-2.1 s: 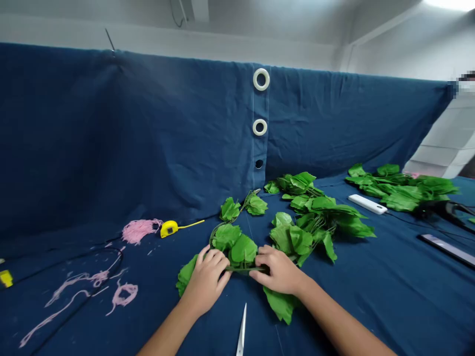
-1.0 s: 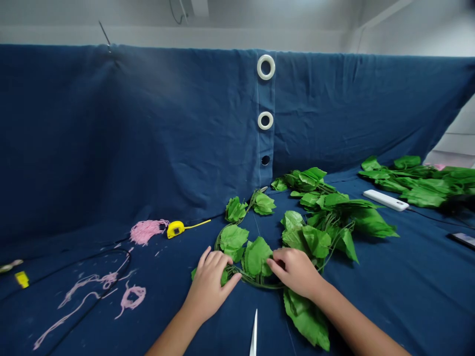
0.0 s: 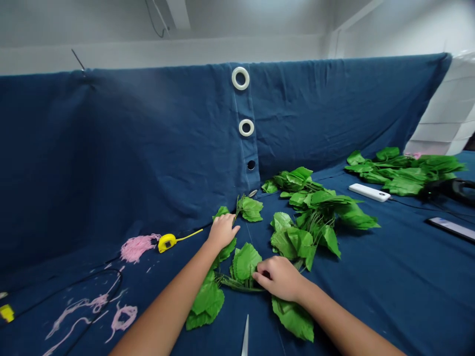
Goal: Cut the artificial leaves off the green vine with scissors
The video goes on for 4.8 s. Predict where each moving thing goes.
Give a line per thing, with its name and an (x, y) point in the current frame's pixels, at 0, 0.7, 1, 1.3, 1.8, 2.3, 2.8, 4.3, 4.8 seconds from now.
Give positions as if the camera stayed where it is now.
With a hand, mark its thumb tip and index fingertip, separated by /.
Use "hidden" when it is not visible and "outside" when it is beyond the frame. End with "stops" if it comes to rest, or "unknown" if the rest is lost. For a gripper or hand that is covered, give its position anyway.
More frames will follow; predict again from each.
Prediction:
green artificial leaf vine bundle: (286, 242) (254, 244) (272, 225) (256, 265) (222, 281) (215, 289) (199, 302) (192, 313) (187, 308)
gold twist tie: hidden hidden hidden hidden (202, 231) (197, 238) (194, 238) (200, 244) (193, 242)
left hand: (239, 226)/(237, 218) (167, 201)/(164, 207) (161, 240)/(163, 242) (185, 243)/(195, 242) (191, 235)/(212, 240) (185, 228)/(193, 234) (187, 234)/(192, 242) (196, 238)/(201, 256) unknown
right hand: (256, 274)/(267, 283) (264, 269)/(265, 265) (292, 234)/(297, 238) (282, 237)/(273, 220) (212, 239)/(209, 235) (199, 248)/(200, 247) (199, 252)/(201, 247) (207, 239)/(213, 251) (204, 247)/(196, 237)

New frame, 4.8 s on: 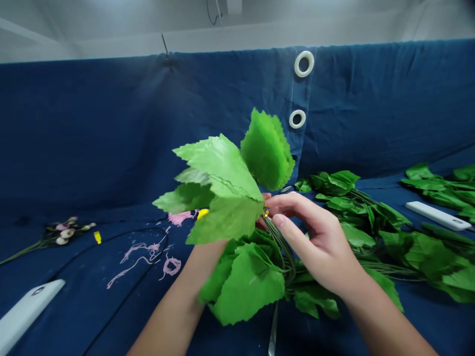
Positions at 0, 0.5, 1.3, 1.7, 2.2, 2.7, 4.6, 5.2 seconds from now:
green artificial leaf vine bundle: (263, 267) (263, 266) (264, 274) (267, 274) (276, 282) (268, 278) (304, 248) (304, 263)
gold twist tie: (266, 213) (267, 219) (270, 220) (272, 219) (278, 232) (272, 222) hidden hidden
right hand: (276, 219)/(268, 209) (279, 224)/(276, 229) (279, 223)/(276, 224) (280, 224)/(277, 223) (281, 218)/(296, 244) (279, 229)/(274, 218) (203, 253)/(220, 269) (308, 285)/(304, 258)

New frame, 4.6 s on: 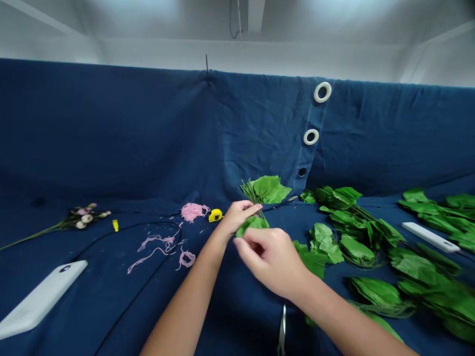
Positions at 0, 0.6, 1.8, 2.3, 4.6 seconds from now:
green artificial leaf vine bundle: (323, 245) (320, 259) (341, 261) (339, 258) (361, 239)
left hand: (263, 205)/(260, 213) (235, 188)/(237, 189) (247, 216)/(239, 214) (287, 274)/(283, 261) (312, 236)/(306, 229)
right hand: (242, 241)/(255, 255) (316, 283)/(312, 260) (371, 287)/(360, 279) (365, 299)/(348, 267) (308, 253)/(306, 256)

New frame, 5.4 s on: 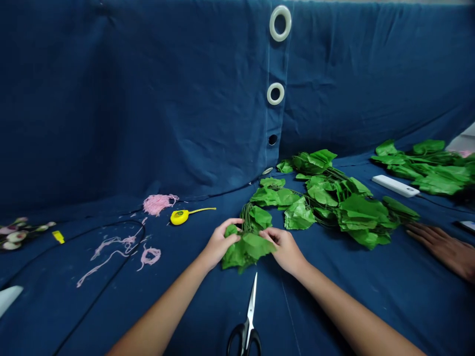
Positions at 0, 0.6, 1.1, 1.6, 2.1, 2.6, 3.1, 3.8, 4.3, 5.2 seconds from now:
green artificial leaf vine bundle: (286, 206) (280, 205) (282, 204) (284, 205) (293, 207) (296, 204) (288, 198) (291, 202) (291, 202) (287, 202)
black-handled scissors: (249, 317) (249, 317) (249, 317) (271, 304) (292, 324) (294, 328) (305, 203) (271, 217) (270, 217) (268, 206)
left hand: (242, 238)/(243, 222) (247, 238)/(241, 232) (243, 246)/(238, 244) (223, 229)/(219, 233) (208, 177)/(207, 180) (244, 208)/(240, 206) (260, 209)/(258, 211) (253, 212)/(248, 217) (252, 212)/(248, 215) (251, 193)/(252, 203)
right hand: (262, 232)/(263, 245) (269, 228)/(265, 234) (251, 261)/(257, 261) outside/(272, 336) (310, 338)/(318, 345) (335, 338)/(318, 329) (295, 214)/(293, 218) (263, 226)/(262, 227) (262, 229)/(261, 230) (262, 213)/(255, 219)

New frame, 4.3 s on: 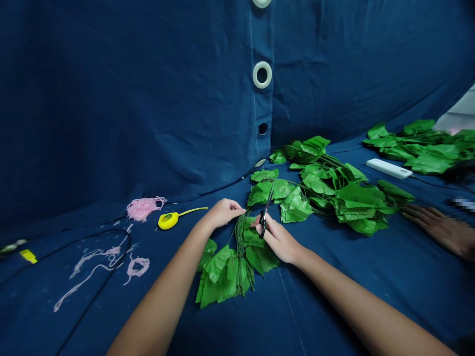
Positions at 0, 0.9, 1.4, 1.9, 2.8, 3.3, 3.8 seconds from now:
black-handled scissors: (265, 214) (262, 202) (268, 200) (263, 211) (267, 203) (264, 202) (252, 213)
left hand: (246, 209)/(241, 213) (243, 190)/(244, 200) (250, 204)/(243, 177) (247, 198)/(251, 186) (242, 221)/(236, 224) (255, 233)/(253, 203) (250, 240)/(243, 193)
right hand: (257, 228)/(256, 228) (256, 210)/(249, 217) (259, 210)/(248, 211) (255, 225)/(241, 228) (262, 212)/(252, 220) (266, 206)/(255, 219) (255, 219)/(247, 233)

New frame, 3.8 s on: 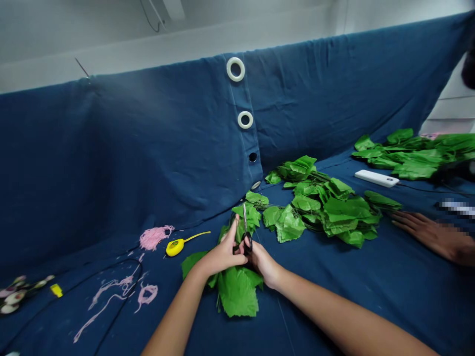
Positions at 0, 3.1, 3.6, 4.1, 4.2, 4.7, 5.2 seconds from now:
green artificial leaf vine bundle: (277, 218) (263, 223) stops
black-handled scissors: (246, 233) (263, 219) (262, 220) (260, 215) (258, 217) (243, 195) (252, 211)
single green artificial leaf: hidden (271, 269) (266, 276) (261, 285) (253, 271) (245, 214) (217, 218)
right hand: (247, 238)/(242, 252) (266, 221)/(265, 236) (264, 223)/(264, 235) (258, 222)/(252, 235) (259, 220)/(251, 233) (236, 211)/(229, 216) (245, 228)/(247, 234)

